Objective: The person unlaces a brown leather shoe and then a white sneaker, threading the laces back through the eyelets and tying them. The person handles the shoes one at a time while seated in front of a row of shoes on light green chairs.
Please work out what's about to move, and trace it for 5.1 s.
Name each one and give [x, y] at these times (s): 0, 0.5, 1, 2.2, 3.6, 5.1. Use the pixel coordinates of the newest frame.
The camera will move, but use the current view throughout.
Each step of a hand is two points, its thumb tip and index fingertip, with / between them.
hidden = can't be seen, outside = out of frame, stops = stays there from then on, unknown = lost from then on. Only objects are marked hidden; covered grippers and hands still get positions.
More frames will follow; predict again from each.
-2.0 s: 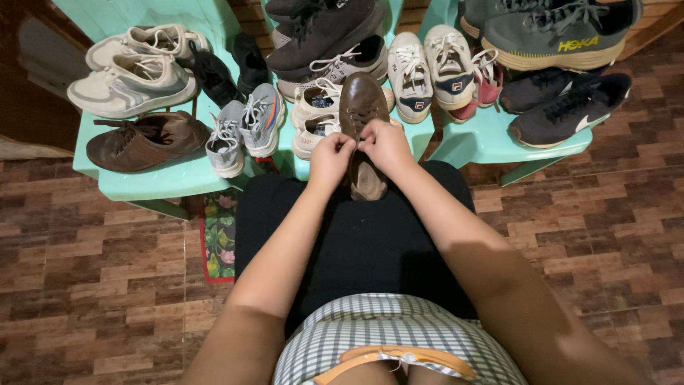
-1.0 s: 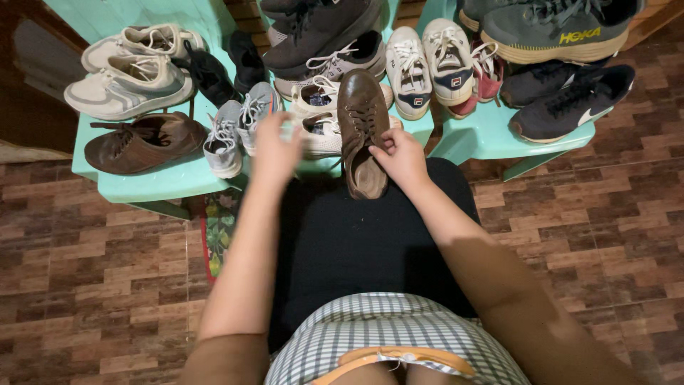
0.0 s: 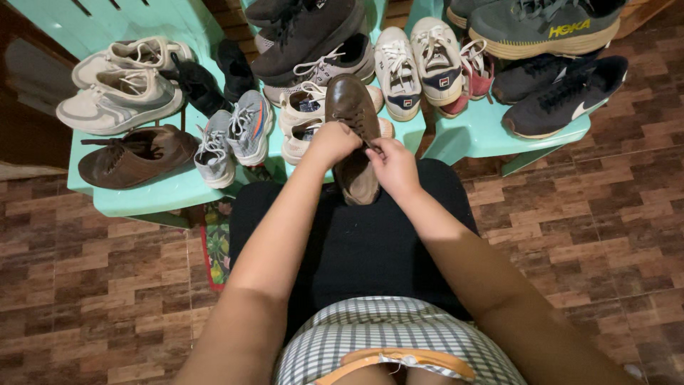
left hand: [358, 141]/[352, 143] [346, 156]/[337, 148] [352, 157]/[339, 145] [351, 155]/[335, 140] [300, 123]/[299, 127] [369, 140]/[362, 132]
right hand: [368, 152]/[373, 142] [372, 146]/[373, 141] [369, 144]/[361, 139] [374, 143]/[375, 131] stops

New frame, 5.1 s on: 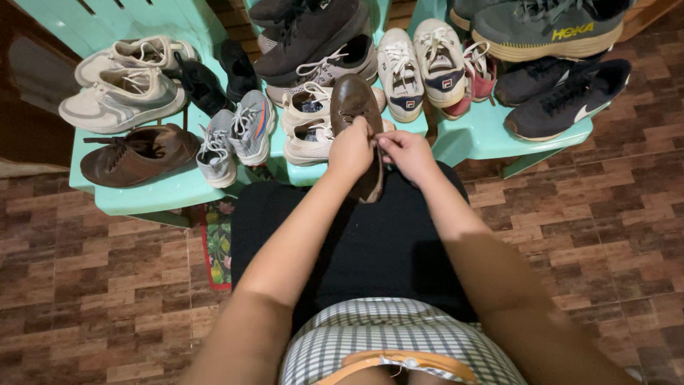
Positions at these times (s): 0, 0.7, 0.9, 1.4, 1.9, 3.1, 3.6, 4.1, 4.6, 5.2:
brown leather shoe: [360, 136] [362, 134] [368, 133] [363, 135] [363, 137] [367, 142] [370, 148] [365, 145] stops
left hand: [373, 140]/[367, 133] [352, 156]/[337, 127] [364, 155]/[351, 129] [365, 151]/[358, 130] [366, 144]/[359, 136] [351, 144]/[341, 143] [380, 110]/[365, 111] [360, 105]/[365, 112] [370, 124]/[361, 112] [344, 122]/[344, 120]
right hand: [380, 141]/[375, 139] [471, 120]/[480, 112] [402, 139]/[404, 127] [382, 138]/[381, 135] [379, 147]/[387, 150] [404, 121]/[402, 121] [397, 106]/[393, 86] [379, 106]/[375, 105] [368, 138]/[367, 120] [414, 127]/[402, 116]

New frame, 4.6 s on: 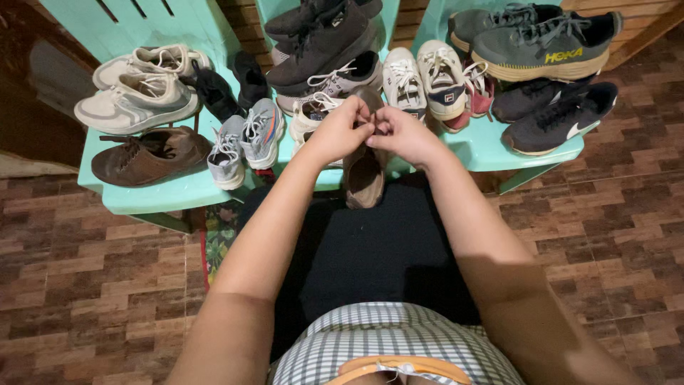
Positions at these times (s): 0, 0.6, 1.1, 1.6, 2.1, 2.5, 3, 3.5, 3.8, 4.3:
left hand: [371, 128]/[363, 117] [346, 127]/[346, 124] [349, 156]/[341, 148] [361, 138]/[361, 144] [364, 133]/[367, 127] [369, 137]/[360, 138] [363, 134]/[357, 129] [364, 135]/[356, 144] [341, 126]/[342, 132] [342, 135]/[343, 137]
right hand: [369, 142]/[368, 125] [413, 133]/[401, 123] [375, 161]/[378, 149] [394, 134]/[382, 136] [375, 136]/[368, 128] [374, 133]/[370, 135] [368, 142]/[365, 142] [366, 146]/[372, 138] [385, 154]/[393, 153] [390, 157]/[392, 150]

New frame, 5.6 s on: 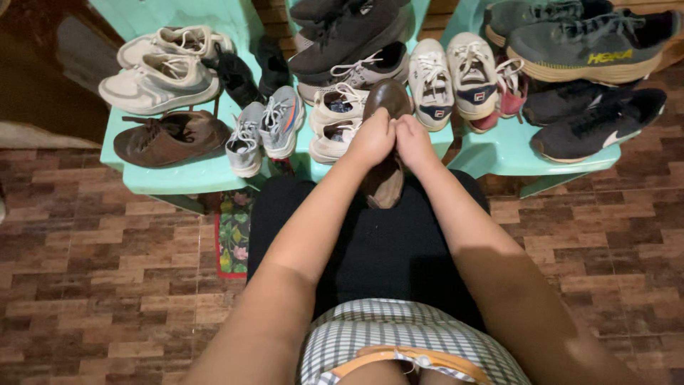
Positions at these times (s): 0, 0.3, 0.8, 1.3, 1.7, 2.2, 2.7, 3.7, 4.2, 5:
brown leather shoe: [386, 143] [384, 144] [384, 144] [384, 144] [384, 142] [385, 139] [389, 133] [146, 67] [149, 73] [171, 107]
brown leather shoe: [171, 139] [171, 139] [171, 139] [171, 139] [171, 139] [171, 139] [171, 139] [118, 114] [125, 102] [107, 111]
white and grey sneaker: [159, 84] [159, 84] [159, 84] [159, 84] [159, 84] [159, 84] [159, 84] [159, 84] [159, 84] [174, 69]
left hand: [392, 122]/[385, 124] [386, 120]/[382, 124] [392, 134]/[390, 125] [395, 135]/[388, 130] [380, 129]/[374, 117] [363, 131]/[363, 127] [332, 138]/[335, 136] [190, 134]/[174, 110] [194, 142]/[196, 131] [185, 142]/[184, 129]
right hand: [398, 123]/[394, 131] [399, 121]/[397, 132] [400, 132]/[399, 124] [402, 124]/[399, 127] [406, 131]/[407, 124] [427, 135]/[426, 122] [400, 163]/[414, 146] [188, 48]/[172, 40] [177, 51]/[163, 48] [181, 55]/[178, 54]

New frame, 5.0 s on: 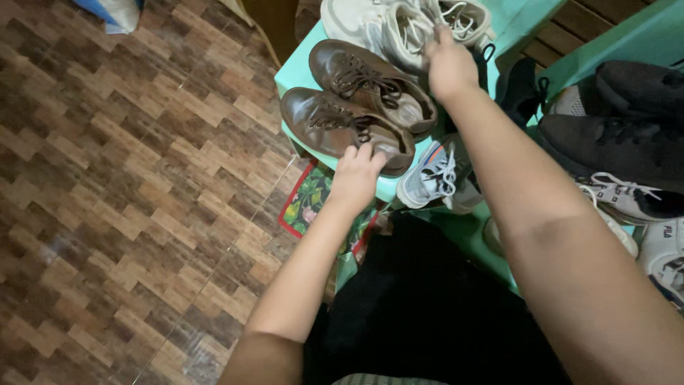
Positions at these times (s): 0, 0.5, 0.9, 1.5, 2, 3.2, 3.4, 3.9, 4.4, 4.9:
brown leather shoe: [346, 129] [360, 161] [413, 215] stops
white and grey sneaker: [385, 30] [453, 30] [509, 170] [519, 190] [520, 213] [580, 255] [576, 251] [569, 246] [571, 248] [555, 240]
left hand: [372, 172]/[381, 157] [377, 191]/[387, 177] [523, 289]/[511, 253] [550, 313]/[558, 288] outside [636, 309]/[617, 291] outside outside outside [679, 371]/[661, 350]
right hand: [434, 59]/[430, 52] [515, 95]/[535, 80] [592, 338]/[613, 334] [571, 327]/[581, 325] outside outside outside outside outside outside

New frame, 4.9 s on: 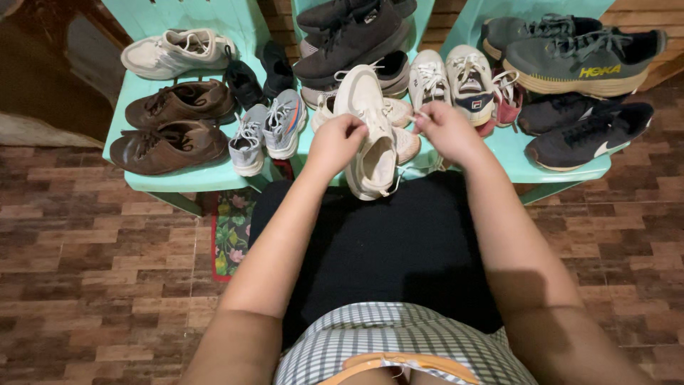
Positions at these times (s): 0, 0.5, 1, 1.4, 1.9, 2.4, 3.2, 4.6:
left hand: [367, 130]/[362, 128] [362, 130]/[351, 120] [362, 131]/[350, 120] [354, 128]/[351, 124] [356, 129]/[352, 129] [356, 129]/[353, 129] [352, 136]/[345, 135] [352, 136]/[350, 134]
right hand: [415, 120]/[416, 122] [374, 113]/[375, 107] [363, 114]/[361, 108] [361, 124]/[359, 117] [358, 120]/[358, 113] [361, 119]/[361, 115] [358, 120]/[361, 116] [362, 130]/[362, 125]

